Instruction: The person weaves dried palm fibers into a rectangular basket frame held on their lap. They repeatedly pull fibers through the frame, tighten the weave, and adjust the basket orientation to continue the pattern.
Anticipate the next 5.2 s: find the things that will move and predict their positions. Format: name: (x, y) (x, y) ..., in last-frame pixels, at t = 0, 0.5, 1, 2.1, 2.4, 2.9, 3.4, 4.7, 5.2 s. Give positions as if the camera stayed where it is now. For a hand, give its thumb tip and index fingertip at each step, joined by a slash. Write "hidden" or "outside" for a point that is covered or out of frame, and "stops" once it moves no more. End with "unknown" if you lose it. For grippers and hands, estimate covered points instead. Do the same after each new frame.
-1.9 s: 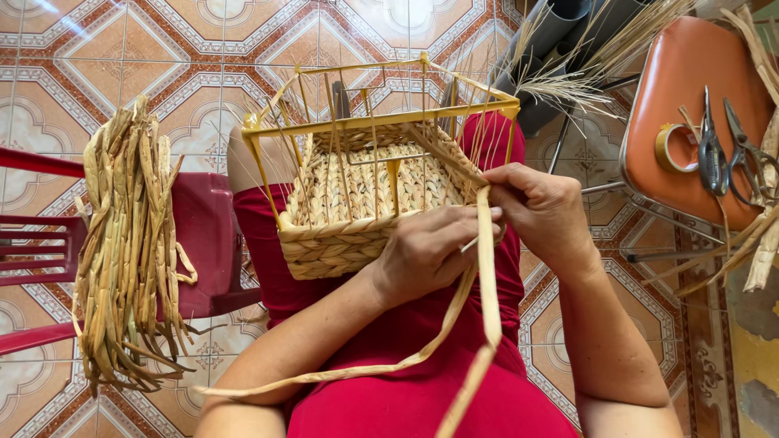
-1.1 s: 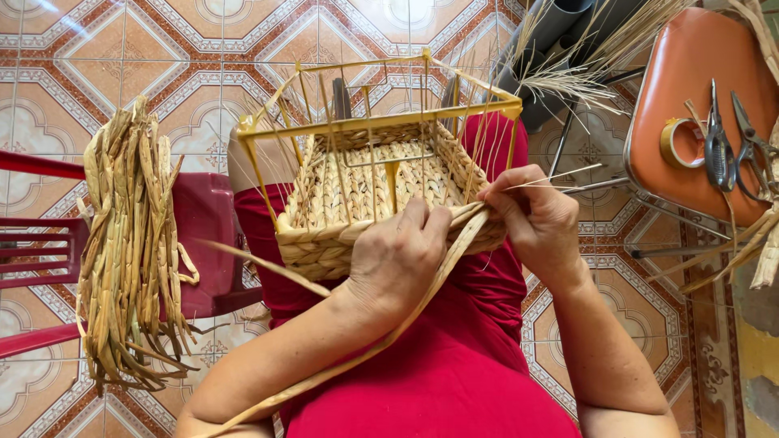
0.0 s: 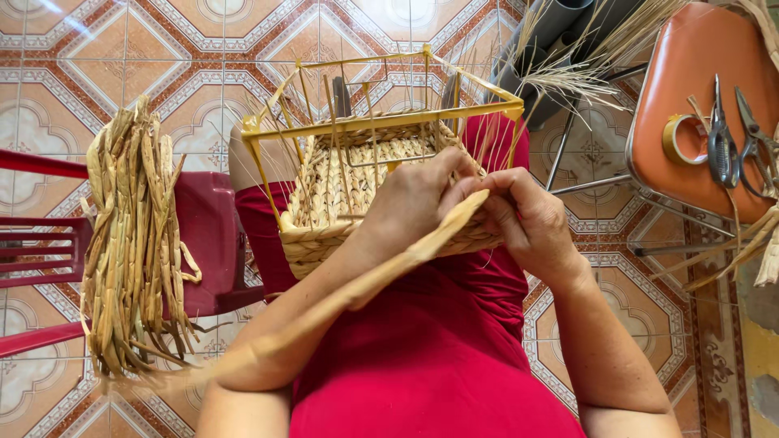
long dried palm fiber strand: (353, 292) (408, 286) (433, 321) (281, 205) (250, 76) (415, 225) hidden (408, 233) (248, 224)
shorter dried palm fiber strand: (413, 284) (533, 303) (273, 265) (259, 257) (263, 304) (216, 279) (229, 294) (266, 208) (339, 178)
left hand: (487, 175)/(475, 161) (478, 189)/(471, 183) (410, 215)/(401, 206) (452, 199)/(454, 176) (457, 212)/(448, 208) (401, 224)/(406, 199) (371, 238)/(390, 213) (416, 277)/(393, 222) (416, 286)/(390, 272)
right hand: (488, 196)/(485, 187) (495, 191)/(489, 178) (472, 210)/(474, 196) (466, 194)/(467, 182) (472, 189)/(472, 182) (456, 187)/(455, 182) (436, 221)/(433, 187) (439, 189)/(441, 168) (415, 197)/(418, 185)

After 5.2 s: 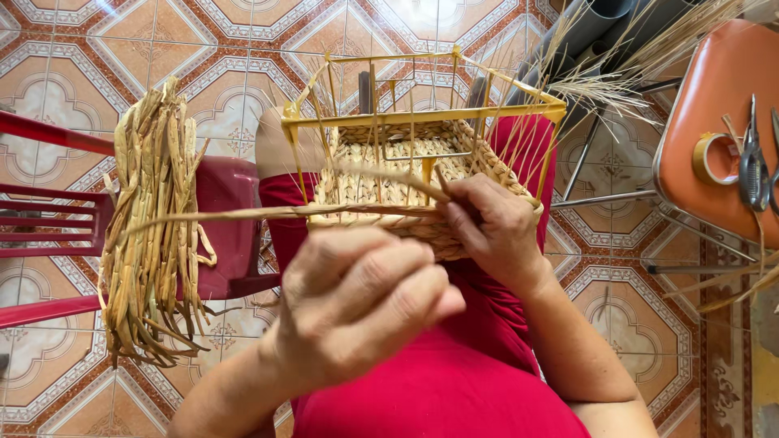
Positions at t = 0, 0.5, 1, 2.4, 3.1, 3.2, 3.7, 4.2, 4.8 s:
rectangular woven basket with yellow wire frame: (420, 164) (427, 173) (425, 172) (418, 177) (430, 174) stops
long dried palm fiber strand: (292, 212) (406, 93) (396, 296) (379, 302) (379, 302) (379, 302) (400, 286) (431, 207) (474, 93)
shorter dried palm fiber strand: (377, 174) (460, 130) (544, 84) (415, 191) (281, 258) (281, 258) (265, 249) (232, 262) (270, 264)
left hand: (456, 286)/(434, 270) (434, 233)/(429, 228) (422, 196)/(420, 190) (349, 216)/(360, 214) (294, 387)/(305, 380) (317, 331)/(324, 319) (410, 225)/(396, 226) (382, 230)/(384, 218) (415, 203)/(412, 199)
right hand: (444, 199)/(449, 187) (448, 192)/(459, 186) (436, 207)/(436, 204) (477, 211)/(474, 205) (483, 213)/(486, 204) (475, 204)/(477, 196) (455, 210)/(457, 205) (428, 238)/(428, 199) (442, 210)/(441, 189)

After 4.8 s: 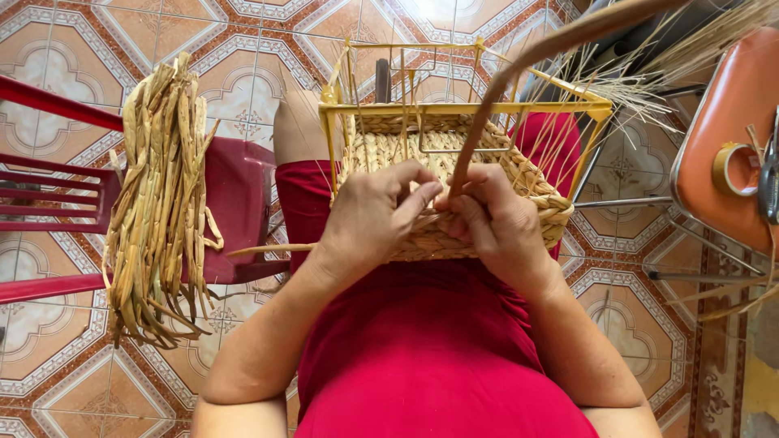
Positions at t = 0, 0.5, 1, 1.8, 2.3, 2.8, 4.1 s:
rectangular woven basket with yellow wire frame: (453, 163) (454, 162) (453, 159) (450, 166) (450, 163) (447, 163) (432, 163)
long dried palm fiber strand: (511, 73) (240, 223) (219, 240) (232, 321) (221, 286) (361, 240) (281, 253)
shorter dried palm fiber strand: (280, 248) (388, 242) (339, 206) (243, 136) (247, 239) (221, 217) (288, 215)
left hand: (431, 191)/(428, 187) (355, 212)/(360, 206) (387, 228)/(396, 208) (394, 232)/(397, 202) (373, 239)/(387, 205) (338, 246)/(319, 229) (174, 225)/(183, 224)
right hand: (457, 200)/(458, 178) (440, 194)/(442, 187) (422, 224)/(420, 196) (421, 214)/(416, 209) (474, 167)/(464, 170) (469, 199)/(462, 185) (491, 211)/(486, 205)

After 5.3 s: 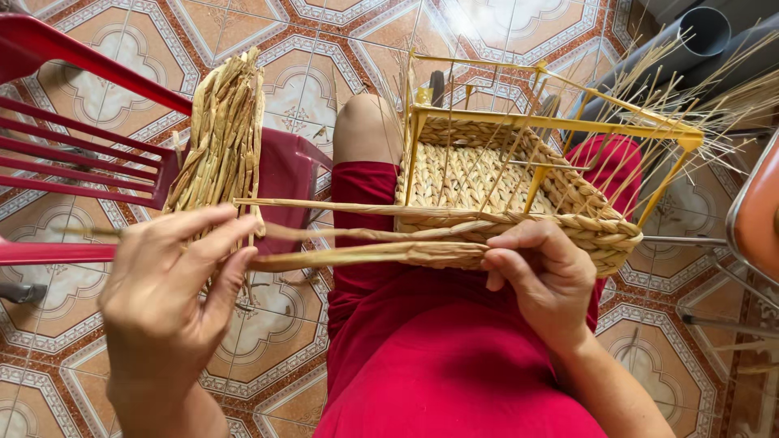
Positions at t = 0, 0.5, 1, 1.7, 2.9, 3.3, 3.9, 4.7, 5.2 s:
long dried palm fiber strand: (365, 234) (267, 281) (293, 285) (300, 306) (381, 222) (340, 190) (367, 216) (402, 249) (410, 232)
shorter dried palm fiber strand: (353, 207) (302, 210) (314, 219) (328, 197) (313, 195) (314, 204) hidden hidden (275, 265)
thick tapered dried palm fiber strand: (341, 255) (286, 254) (312, 243) (320, 234) (294, 294) (278, 292) (303, 156) (288, 190) (356, 204)
left hand: (266, 253)/(263, 229) (449, 240)/(458, 216) (478, 233)/(474, 220) (461, 283)/(476, 213) (445, 241)/(447, 221) (416, 248)/(429, 194) (413, 245)/(417, 223) (397, 222)/(370, 175) (398, 249)/(393, 227)
right hand: (495, 249)/(498, 241) (509, 221)/(512, 186) (504, 252)/(510, 245) (493, 201)/(498, 198) (460, 209)/(458, 203) (462, 203)/(468, 194) (441, 219)/(443, 206) (448, 212)/(441, 201) (450, 218)/(453, 204)

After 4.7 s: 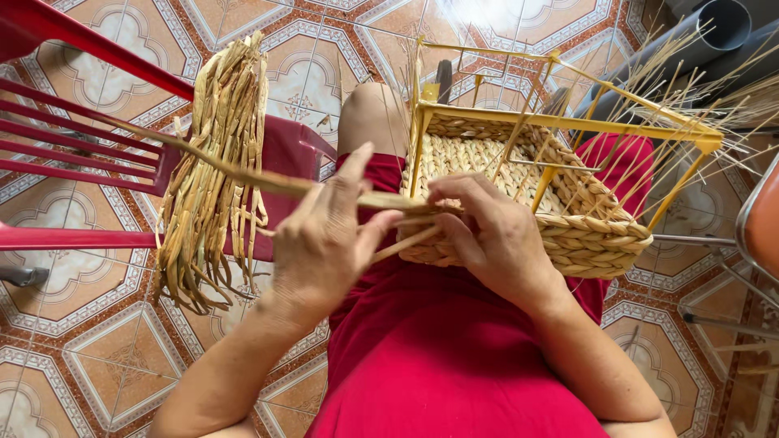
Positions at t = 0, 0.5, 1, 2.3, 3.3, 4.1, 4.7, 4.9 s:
rectangular woven basket with yellow wire frame: (538, 170) (533, 171) (536, 173) (538, 168) (538, 175) (506, 164) (482, 133) (495, 121)
long dried palm fiber strand: (402, 245) (410, 227) (431, 105) (331, 188) hidden (602, 278) (595, 227) (590, 217)
shorter dried palm fiber strand: hidden (271, 260) (388, 106) (331, 193) hidden hidden hidden hidden
thick tapered dried palm fiber strand: (286, 184) (355, 199) (274, 218) (368, 268) (386, 188) (530, 262) (506, 207) (504, 191)
left hand: (397, 216)/(371, 168) (398, 244)/(393, 222) (418, 227)/(400, 188) (273, 199)/(248, 170) (402, 196)/(397, 201) (345, 118)/(347, 108) (369, 131)/(343, 98) (406, 123)/(396, 92)
right hand: (449, 206)/(442, 196) (451, 213)/(455, 199) (435, 201)/(447, 182) (473, 216)/(467, 199) (404, 203)/(423, 148) (686, 199)/(718, 180) (620, 176)/(625, 155) (613, 171)/(623, 144)

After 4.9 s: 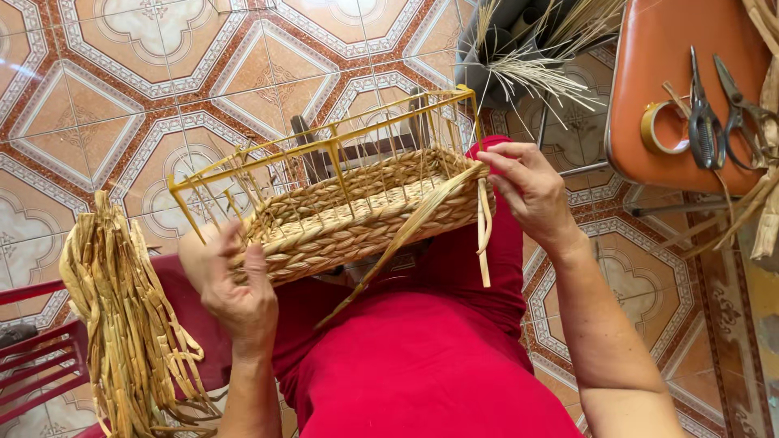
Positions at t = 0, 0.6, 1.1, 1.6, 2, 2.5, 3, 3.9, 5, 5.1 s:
long dried palm fiber strand: (483, 234) (477, 249) (483, 253) (484, 264) (460, 201) (451, 158) (447, 228) hidden (428, 237) (427, 234)
thick tapered dried palm fiber strand: (396, 246) (355, 195) (505, 312) (317, 303) (298, 313) (274, 325) (284, 289) (303, 221) (416, 222) (417, 216)
left hand: (262, 245)/(236, 223) (459, 198)/(461, 177) (465, 217)/(464, 186) (487, 226)/(448, 225) (452, 222)/(445, 217) (441, 187)/(447, 173) (434, 204)/(434, 186) (438, 215)/(419, 202) (400, 229)/(383, 232) (405, 225)/(384, 221)
right hand: (486, 180)/(480, 155) (484, 173)/(483, 164) (479, 183)/(468, 176) (475, 174)/(476, 168) (479, 201)/(468, 178) (467, 185)/(462, 175) (461, 192)/(455, 187) (444, 194)/(441, 185) (444, 190)/(443, 185) (441, 188)/(442, 182)

